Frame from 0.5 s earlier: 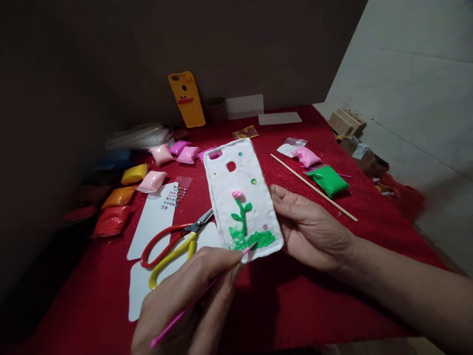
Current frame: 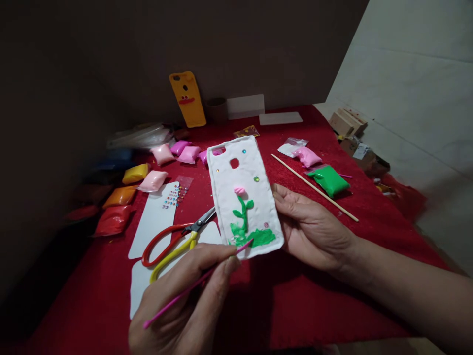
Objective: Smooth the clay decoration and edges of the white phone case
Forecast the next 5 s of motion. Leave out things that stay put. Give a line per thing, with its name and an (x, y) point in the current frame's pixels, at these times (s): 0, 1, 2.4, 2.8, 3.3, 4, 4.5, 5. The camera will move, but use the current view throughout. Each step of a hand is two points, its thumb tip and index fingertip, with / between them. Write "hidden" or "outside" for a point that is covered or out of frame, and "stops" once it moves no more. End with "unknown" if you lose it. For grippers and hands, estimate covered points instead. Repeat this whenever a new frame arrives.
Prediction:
pink plastic sculpting tool: (201, 280) (201, 280) (198, 242) (207, 242) (199, 245) (202, 246) (193, 242) (195, 254)
left hand: (233, 260)/(242, 257) (236, 263)/(241, 263) (229, 245)/(229, 241) (238, 237)/(237, 235) (221, 243)/(229, 238) (231, 242)/(231, 238) (223, 235)/(221, 235) (224, 239)/(234, 237)

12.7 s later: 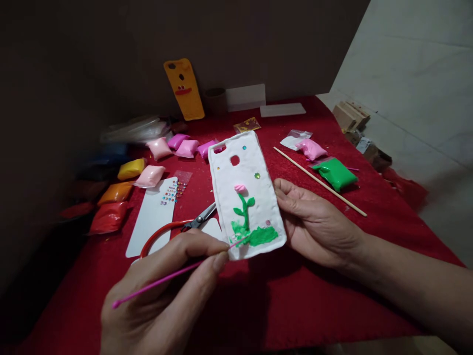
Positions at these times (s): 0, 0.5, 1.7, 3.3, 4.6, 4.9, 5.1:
pink plastic sculpting tool: (186, 269) (189, 249) (188, 245) (190, 258) (198, 271) (204, 278) (209, 282)
left hand: (220, 255)/(231, 260) (226, 241)/(222, 247) (219, 239)/(213, 244) (224, 246)/(227, 250) (223, 263)/(234, 257) unknown

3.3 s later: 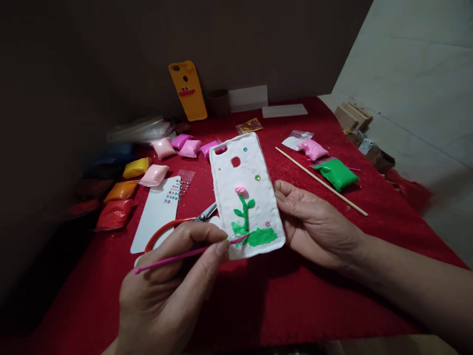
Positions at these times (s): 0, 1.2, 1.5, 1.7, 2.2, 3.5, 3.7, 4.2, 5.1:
pink plastic sculpting tool: (194, 252) (202, 265) (207, 271) (211, 276) (209, 277) (202, 249) (199, 242) (192, 238) (239, 245)
left hand: (226, 241)/(229, 246) (225, 258)/(236, 252) unknown

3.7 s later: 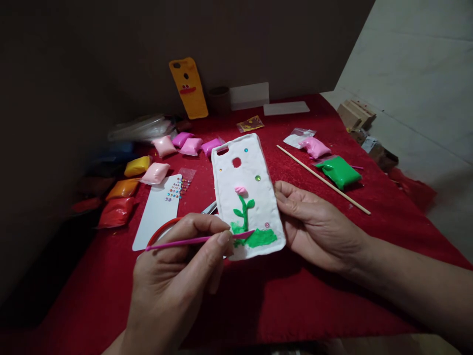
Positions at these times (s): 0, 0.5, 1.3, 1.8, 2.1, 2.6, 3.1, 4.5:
pink plastic sculpting tool: (200, 240) (193, 235) (240, 242) (244, 242) (245, 242) (243, 245) hidden (203, 238)
left hand: (235, 233)/(227, 235) (226, 226)/(218, 231) (229, 263)/(246, 249) unknown
right hand: (266, 196)/(262, 187) (266, 195)/(263, 187) (269, 192)/(270, 185) (270, 192)/(270, 184) (271, 193)/(274, 187) (270, 192)/(273, 188) (270, 193)/(271, 187) (268, 191)/(268, 184)

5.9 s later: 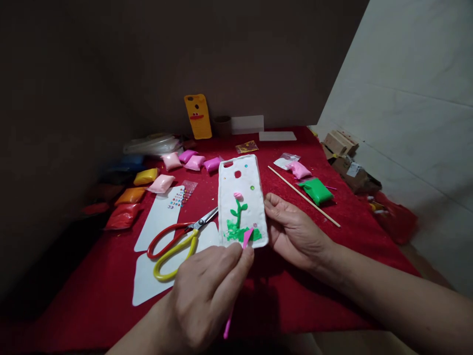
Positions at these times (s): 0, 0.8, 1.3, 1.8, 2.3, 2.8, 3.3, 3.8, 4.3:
pink plastic sculpting tool: (237, 284) (238, 283) (237, 285) (235, 283) (172, 260) (203, 243) (202, 239) (206, 237) (203, 233)
left hand: (234, 273)/(252, 255) (238, 272)/(253, 254) (235, 270)/(249, 253) (235, 269)/(248, 253) (200, 250)/(203, 243) (224, 237)/(222, 238) (221, 235)/(218, 237) (224, 234)/(220, 236) (218, 229)/(213, 234)
right hand: (259, 204)/(263, 201) (260, 206)/(265, 204) (259, 206)/(264, 204) (258, 204)/(256, 196) stops

